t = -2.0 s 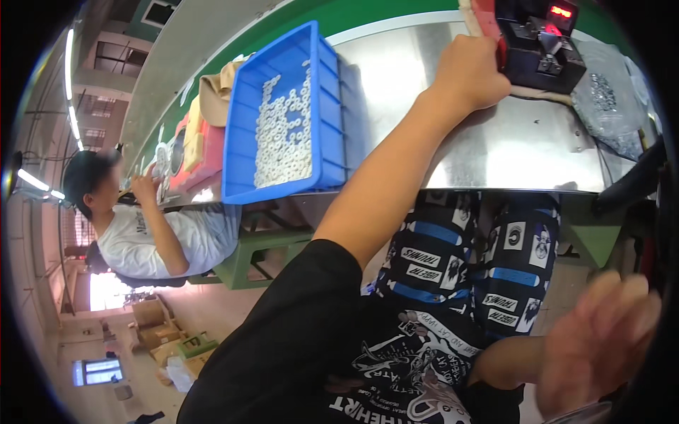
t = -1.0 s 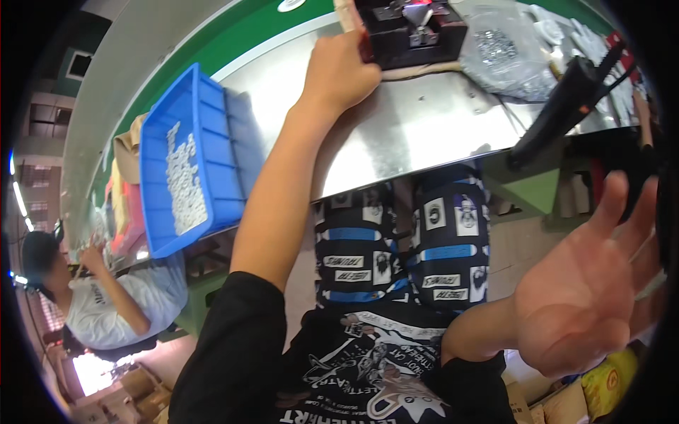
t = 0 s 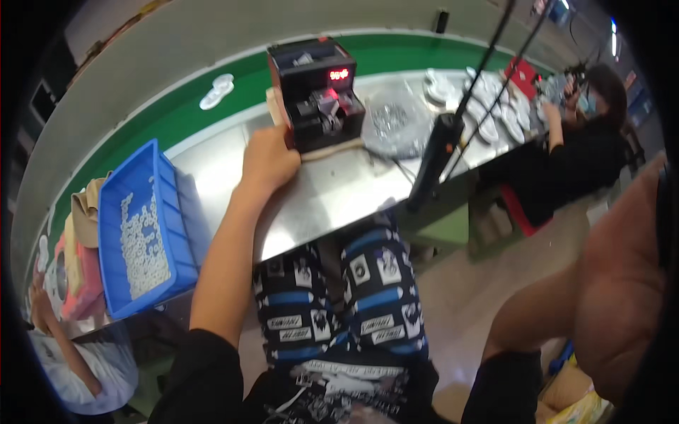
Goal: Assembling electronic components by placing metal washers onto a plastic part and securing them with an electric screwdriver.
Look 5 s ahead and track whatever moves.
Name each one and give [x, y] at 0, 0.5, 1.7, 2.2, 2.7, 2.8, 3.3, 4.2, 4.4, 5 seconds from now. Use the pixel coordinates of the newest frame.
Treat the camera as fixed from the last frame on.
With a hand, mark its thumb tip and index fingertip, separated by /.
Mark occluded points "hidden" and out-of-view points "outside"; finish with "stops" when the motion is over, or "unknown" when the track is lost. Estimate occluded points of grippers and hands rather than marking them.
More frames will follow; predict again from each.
white plastic gear housing: [217, 91] [217, 91] [217, 91] [217, 91] [217, 91] [217, 91] [217, 91] [217, 91] [217, 91] [136, 151]
small white plastic gear: hidden hidden [320, 170] [322, 164] [304, 157] [287, 148] [131, 208] hidden hidden hidden
left hand: [283, 149]/[284, 140] [290, 153]/[289, 151] [317, 174]/[322, 167] [318, 169]/[320, 160] [300, 160]/[301, 151] [281, 151]/[282, 144] [124, 219]/[124, 212] [325, 158]/[321, 148] [212, 90]/[207, 92] [134, 157]/[126, 159]
right hand: [637, 243]/[650, 188] [359, 203]/[363, 179] [367, 199]/[364, 183] [358, 193]/[352, 183] [340, 188]/[330, 176] [339, 185]/[330, 180] [339, 184]/[338, 185] [342, 185]/[342, 186] [354, 184]/[352, 180] [348, 182]/[347, 180]

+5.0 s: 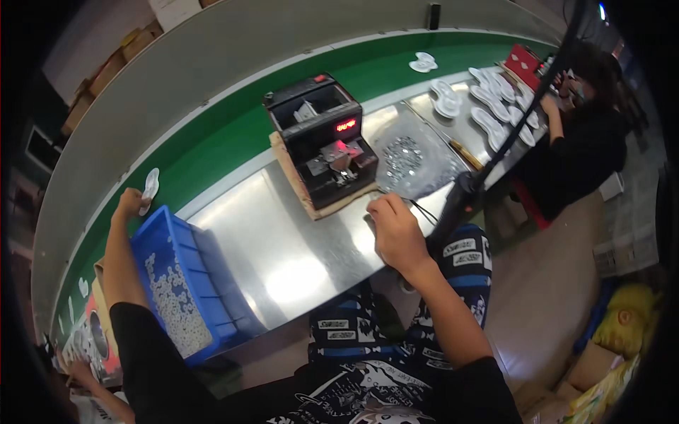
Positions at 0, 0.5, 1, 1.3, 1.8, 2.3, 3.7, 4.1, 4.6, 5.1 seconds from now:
black electric screwdriver: [454, 208] [454, 208] [454, 208] [454, 208] [454, 208] [454, 208] [454, 208] [454, 208] [449, 204] [377, 112]
white plastic gear housing: [150, 191] [282, 223] [277, 260] [278, 255] [285, 254] [299, 266] [302, 256] [304, 245] [310, 241] [330, 245]
left hand: [149, 199]/[141, 201] [265, 246]/[257, 229] [151, 261]/[143, 240] [181, 299]/[176, 292] [177, 305]/[176, 298] [181, 287]/[178, 279] [300, 245]/[297, 243] [299, 243]/[293, 236] [308, 240]/[301, 224] [323, 240]/[323, 233]
right hand: [375, 213]/[374, 211] [405, 175]/[396, 159] [346, 228]/[333, 221] [302, 282]/[288, 256] [307, 280]/[293, 257] [319, 262]/[311, 246] [304, 235]/[308, 226] [325, 232]/[325, 221] [426, 215]/[434, 186] [357, 97]/[356, 49]

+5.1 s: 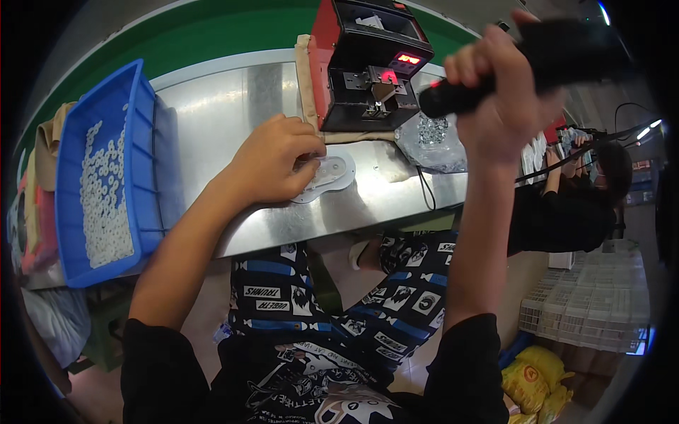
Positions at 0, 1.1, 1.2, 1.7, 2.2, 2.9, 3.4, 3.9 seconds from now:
black electric screwdriver: [525, 66] [412, 101] [409, 106] [406, 118] [391, 98] [375, 87] [438, 84] [518, 65]
white plastic gear housing: [325, 174] [326, 176] [325, 177] [327, 179] [322, 173] [338, 153] [330, 161] [327, 176]
left hand: [312, 166]/[315, 157] [311, 152]/[321, 150] [310, 152]/[320, 150] [314, 152]/[323, 150] [313, 148]/[321, 147] [328, 150]/[330, 141] [309, 160]/[332, 137] [316, 172]/[317, 158]
right hand: [494, 39]/[507, 7] [378, 83]/[391, 48] [382, 85]/[394, 50] [392, 91]/[406, 52] [357, 96]/[374, 59] [347, 91]/[352, 58] [388, 85]/[398, 37] [486, 34]/[506, 14]

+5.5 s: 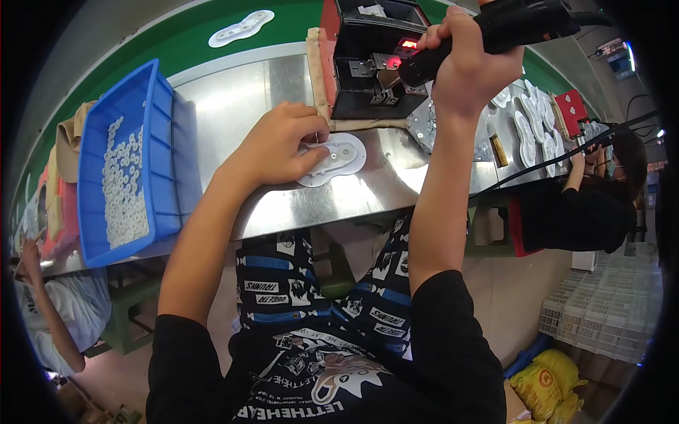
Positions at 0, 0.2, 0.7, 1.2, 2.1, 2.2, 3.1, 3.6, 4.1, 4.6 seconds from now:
black electric screwdriver: [488, 34] [456, 30] [391, 76] [381, 82] [410, 106] [416, 108] [575, 125] [516, 143] [537, 140] [484, 144]
white plastic gear housing: [330, 159] [328, 159] [320, 162] [318, 163] [318, 178] [314, 179] [163, 57] [202, 25] stops
white plastic gear housing: [241, 29] [241, 29] [241, 29] [241, 29] [241, 29] [241, 29] [241, 29] [249, 7] [266, 157] [266, 157]
left hand: [321, 156]/[317, 143] [320, 154]/[316, 142] [323, 149]/[316, 139] [322, 148]/[314, 137] [317, 159]/[312, 147] [316, 160]/[306, 149] [161, 73]/[164, 64] [213, 31]/[204, 24] [228, 145]/[224, 111] [156, 164]/[152, 147]
right hand: [452, 5]/outside [420, 7]/outside [346, 65]/[360, 30] [337, 69]/[353, 37] [378, 98]/[388, 50] [396, 95]/[402, 46] [495, 104]/[516, 58] [456, 127]/[474, 107] [500, 102]/[519, 79] [458, 148]/[471, 112]

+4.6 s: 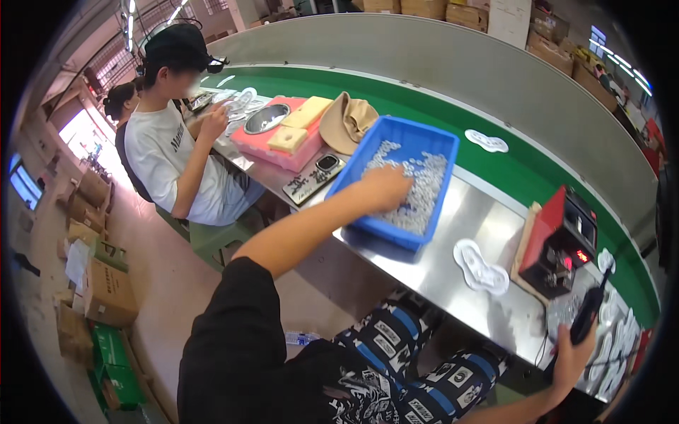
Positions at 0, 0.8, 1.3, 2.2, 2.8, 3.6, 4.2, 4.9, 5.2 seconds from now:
small gear with metal washer: hidden hidden hidden hidden [489, 284] [485, 266] [487, 264] hidden hidden
left hand: [400, 200]/[403, 186] [388, 214]/[391, 213] [391, 193]/[393, 189] [375, 184]/[378, 180] [481, 285]/[486, 276] [480, 264]/[480, 261] [484, 263]/[485, 251] stops
right hand: [565, 326]/[583, 308] [521, 323]/[535, 322] [513, 319]/[520, 314] [506, 312]/[508, 308] [488, 287]/[491, 282] [489, 268]/[493, 266] [490, 269]/[493, 265] [493, 261]/[500, 258] [558, 330]/[571, 338]

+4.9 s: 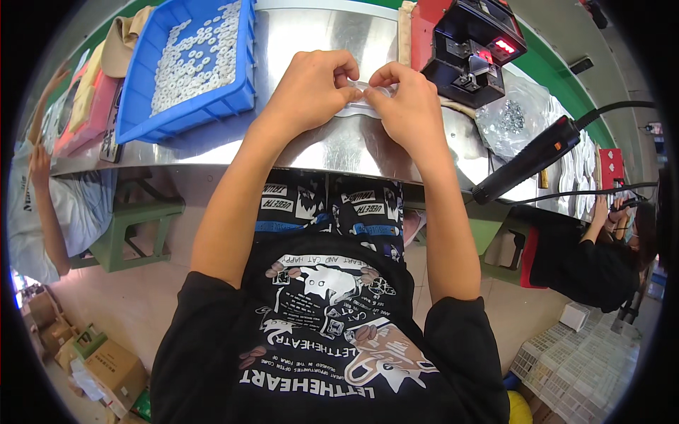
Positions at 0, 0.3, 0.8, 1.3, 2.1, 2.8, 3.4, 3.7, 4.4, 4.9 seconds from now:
black electric screwdriver: [527, 160] [527, 160] [509, 146] [535, 42] [452, 36] [426, 33] [527, 54] [517, 50] [434, 34] [397, 28]
left hand: [357, 92]/[350, 79] [350, 91]/[349, 83] [359, 115]/[355, 82] [357, 116]/[355, 85] [365, 120]/[361, 85] [368, 114]/[364, 76] [363, 115]/[356, 84] [364, 116]/[354, 85] [372, 118]/[357, 85] [371, 117]/[360, 78]
right hand: [371, 89]/[380, 81] [520, 168]/[549, 183] [498, 139]/[506, 119] outside [423, 2]/outside [367, 30]/[381, 9] outside outside/[535, 1] [385, 2]/outside [340, 26]/[353, 7]

